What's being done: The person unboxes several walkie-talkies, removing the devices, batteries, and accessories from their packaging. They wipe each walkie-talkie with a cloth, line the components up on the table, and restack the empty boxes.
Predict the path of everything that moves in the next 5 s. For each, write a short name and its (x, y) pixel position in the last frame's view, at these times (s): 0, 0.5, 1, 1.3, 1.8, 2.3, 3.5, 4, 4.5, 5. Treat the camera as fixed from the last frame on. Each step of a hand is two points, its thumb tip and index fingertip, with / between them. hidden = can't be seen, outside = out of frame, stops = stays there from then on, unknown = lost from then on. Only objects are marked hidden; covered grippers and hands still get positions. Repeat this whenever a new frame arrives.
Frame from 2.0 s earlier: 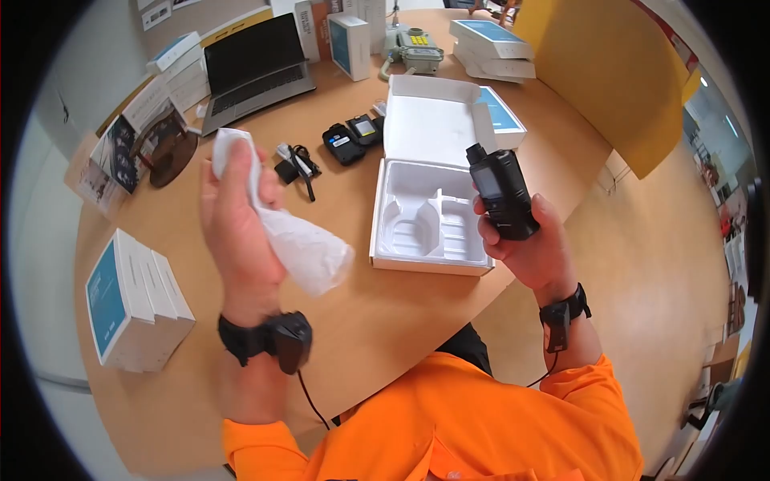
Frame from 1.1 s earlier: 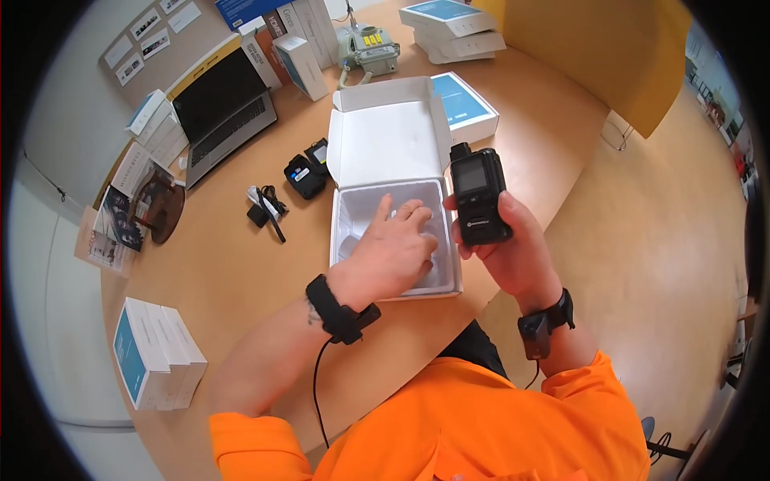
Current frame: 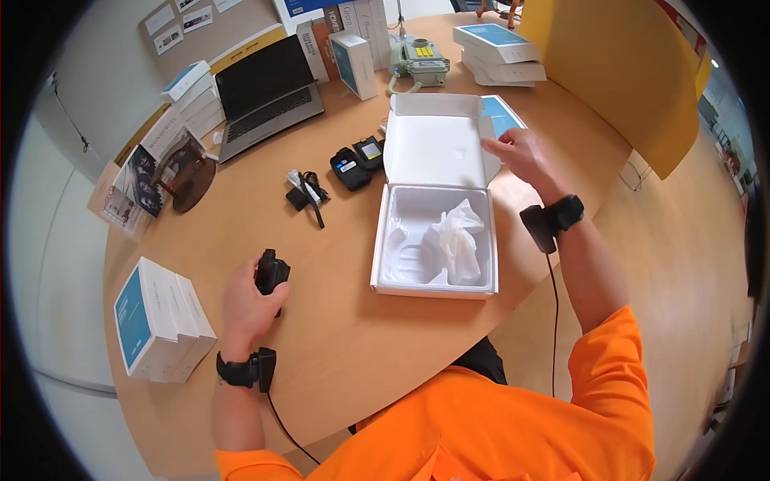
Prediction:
white and teal box: (436, 234) (439, 235) (424, 248) (426, 245) (424, 261) (426, 218) (422, 214) (419, 205) (420, 219) (412, 233)
left hand: (283, 285)/(265, 261) (284, 270)/(260, 240) (383, 197)/(370, 163) (376, 217)/(372, 180) (372, 304)/(367, 245) (381, 261)/(349, 198) (365, 208)/(340, 164) (368, 204)/(348, 158) (344, 198)/(342, 166) (356, 226)/(356, 189)
right hand: (489, 142)/(503, 150) (499, 159)/(495, 130) (495, 203)/(495, 141) (487, 229)/(481, 174) (477, 307)/(477, 250) (500, 218)/(491, 187) (513, 169)/(491, 150) (498, 155)/(493, 159) (497, 190)/(484, 172) (458, 248)/(442, 203)

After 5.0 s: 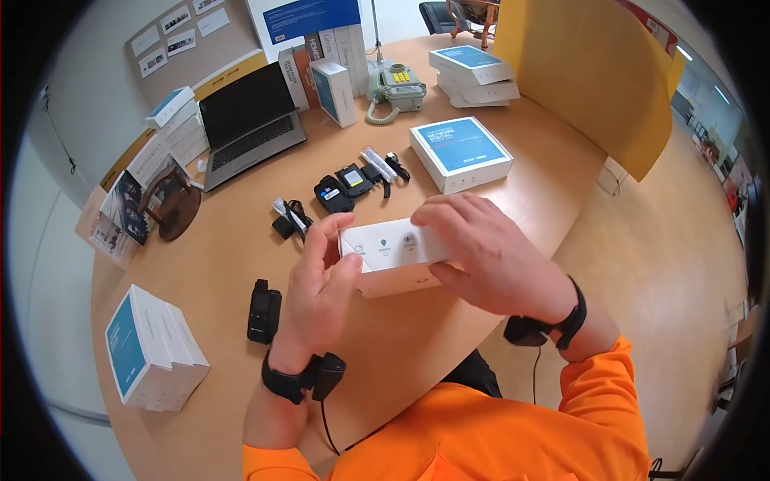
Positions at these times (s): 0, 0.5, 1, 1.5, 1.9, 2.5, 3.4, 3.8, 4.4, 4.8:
black walkie-talkie: (263, 314) (263, 314) (261, 295) (247, 300) (249, 297) (252, 303) (257, 298) (252, 298) (247, 266) (253, 253)
white and teal box: (397, 256) (453, 117) (461, 131) stops
black battery pack with belt clip: hidden hidden hidden hidden hidden hidden hidden (272, 275) (263, 236) (264, 230)
left hand: (344, 252)/(343, 218) (252, 283)/(236, 264) (275, 302)/(247, 276) (216, 287)/(246, 282) (222, 280)/(246, 270) (217, 287)/(246, 287) (226, 286)/(250, 284) (231, 286)/(238, 281) (231, 254)/(226, 256) (239, 242)/(231, 239)
right hand: (441, 268)/(424, 227) (495, 138)/(480, 111) (434, 207)/(423, 176) (263, 318)/(264, 320) (272, 311)/(267, 309) (279, 322)/(274, 310) (278, 305)/(280, 297) (284, 280)/(286, 273) (269, 256)/(263, 252) (276, 260)/(266, 251)

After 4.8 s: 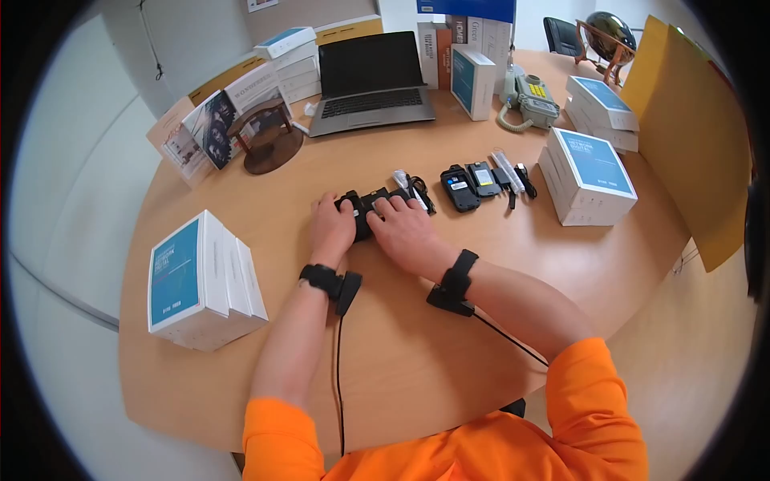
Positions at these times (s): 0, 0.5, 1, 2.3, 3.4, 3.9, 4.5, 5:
black walkie-talkie: (355, 216) (379, 203) (392, 202) (383, 207) stops
black battery pack with belt clip: (378, 198) (396, 203) (410, 197) stops
bunch of charger, cable, antenna and strap: (413, 190) (425, 178) (430, 176) (438, 190) stops
white and teal box: (180, 274) (180, 274) (180, 274) (233, 276) (494, 335) (493, 326) (510, 303) (511, 304)
black coiled USB cable: hidden hidden hidden hidden (490, 268) (490, 268) (490, 268) (503, 250)
left hand: (345, 201)/(334, 194) (400, 227)/(389, 188) (409, 222)/(396, 184) (198, 364)/(199, 329) (427, 332)/(432, 320) (432, 341)/(430, 317) (497, 271)/(503, 251) (510, 260)/(504, 255)
right hand: (386, 234)/(377, 221) (419, 218)/(415, 193) (431, 221)/(425, 189) (317, 385)/(314, 334) (608, 332)/(610, 324) (575, 271)/(592, 244) (577, 265)/(565, 261) (579, 273)/(567, 271)

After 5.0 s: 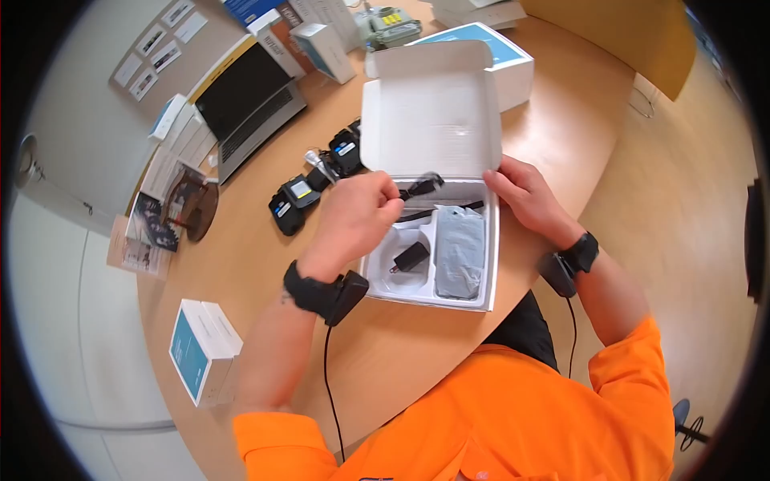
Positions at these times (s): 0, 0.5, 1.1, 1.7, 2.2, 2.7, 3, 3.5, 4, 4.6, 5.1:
white and teal box: (431, 240) (431, 244) (433, 242) (432, 244) (441, 240) (432, 244) (433, 245) (443, 239) (433, 244) (434, 244) (449, 258)
black coiled USB cable: (419, 186) (259, 232) (265, 228) (271, 224) stops
black wrist strap: (421, 215) (421, 215) (271, 206) (277, 249) stops
antenna in clear sleeve: (407, 220) (407, 220) (407, 220) (407, 220) (440, 205) (256, 191) (262, 233) stops
black charger plug: (410, 256) (410, 256) (410, 256) (410, 256) (410, 256) (410, 256) (410, 256) (429, 246) (252, 247) (258, 237) (258, 237)
black walkie-talkie: (458, 253) (458, 253) (458, 253) (458, 253) (458, 253) (458, 253) (458, 253) (458, 253) (458, 253) (458, 253) (488, 267)
white protective bag: (458, 253) (458, 253) (458, 253) (458, 253) (458, 253) (458, 253) (458, 253) (458, 253) (458, 253) (458, 253) (488, 264)
left hand: (394, 202)/(388, 200) (261, 238)/(264, 243) (274, 222)/(276, 237) (369, 221)/(368, 212) (397, 212)/(400, 215) (271, 219)/(273, 231) (258, 243)/(258, 252) (405, 258)/(403, 235) (245, 247)/(244, 244) (455, 239)/(432, 209) (479, 265)/(461, 224)

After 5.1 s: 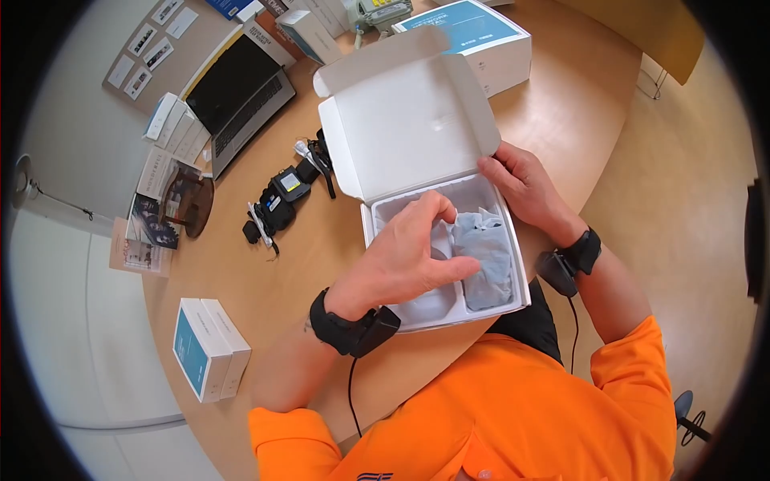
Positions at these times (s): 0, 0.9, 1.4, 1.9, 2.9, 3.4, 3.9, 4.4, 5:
white and teal box: (443, 250) (435, 210) (422, 214) stops
black walkie-talkie: (484, 260) (436, 238) (274, 269) (261, 273) (291, 310) (493, 224) (541, 188) (494, 193) (252, 310)
white protective bag: (484, 257) (435, 240) (271, 271) (252, 273) (199, 322) (378, 258) (458, 238) (442, 222) (442, 222)
left hand: (468, 265)/(450, 219) (447, 256)/(426, 192) (221, 255)/(235, 237) (220, 258)/(239, 232) (150, 325)/(159, 285) (351, 228)/(344, 208) (449, 246)/(455, 230) (415, 251)/(392, 185) (217, 312)/(233, 298)
right hand: (483, 160)/(471, 155) (481, 140)/(481, 134) (287, 273)/(287, 265) (272, 294)/(279, 285) (282, 304)/(270, 305) (534, 214)/(472, 199) (581, 179)/(526, 165) (531, 190)/(476, 169) (265, 310)/(266, 305)

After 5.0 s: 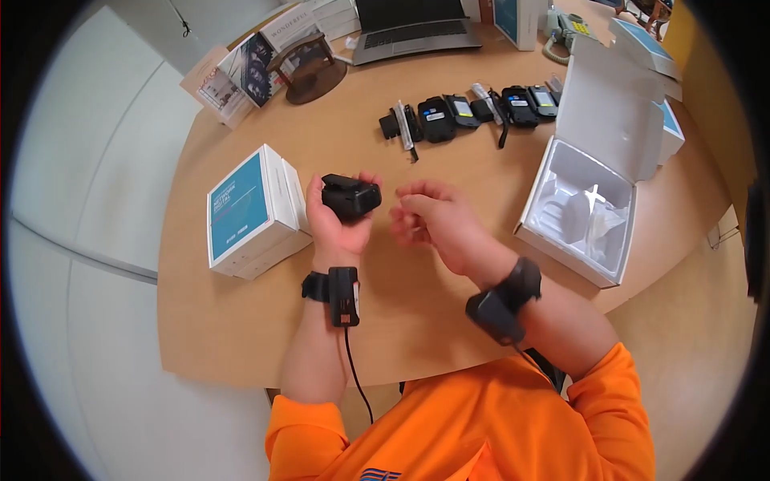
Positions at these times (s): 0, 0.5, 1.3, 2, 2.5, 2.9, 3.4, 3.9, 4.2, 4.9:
black walkie-talkie: (350, 198) (369, 195) (374, 197) (372, 201) (357, 188) (343, 164) (340, 161) (338, 149) (350, 133) (378, 125)
black battery pack with belt clip: hidden hidden hidden hidden (397, 189) (374, 118) (370, 126) (375, 131) stops
left hand: (312, 177)/(343, 174) (325, 170)/(369, 168) (340, 169)/(373, 177) (338, 170)/(372, 178) (328, 163)/(346, 163) (335, 142)/(328, 147) (345, 151)/(326, 144) (358, 158)/(331, 141) (369, 136)/(341, 126) (506, 157)/(499, 139)
right hand: (401, 201)/(397, 198) (395, 212)/(385, 216) (397, 227)/(390, 203) (390, 228)/(387, 201) (405, 206)/(407, 204) (377, 116)/(387, 112) (377, 148)/(372, 142) (535, 113)/(531, 89) (656, 208)/(652, 199) (653, 158)/(641, 156)

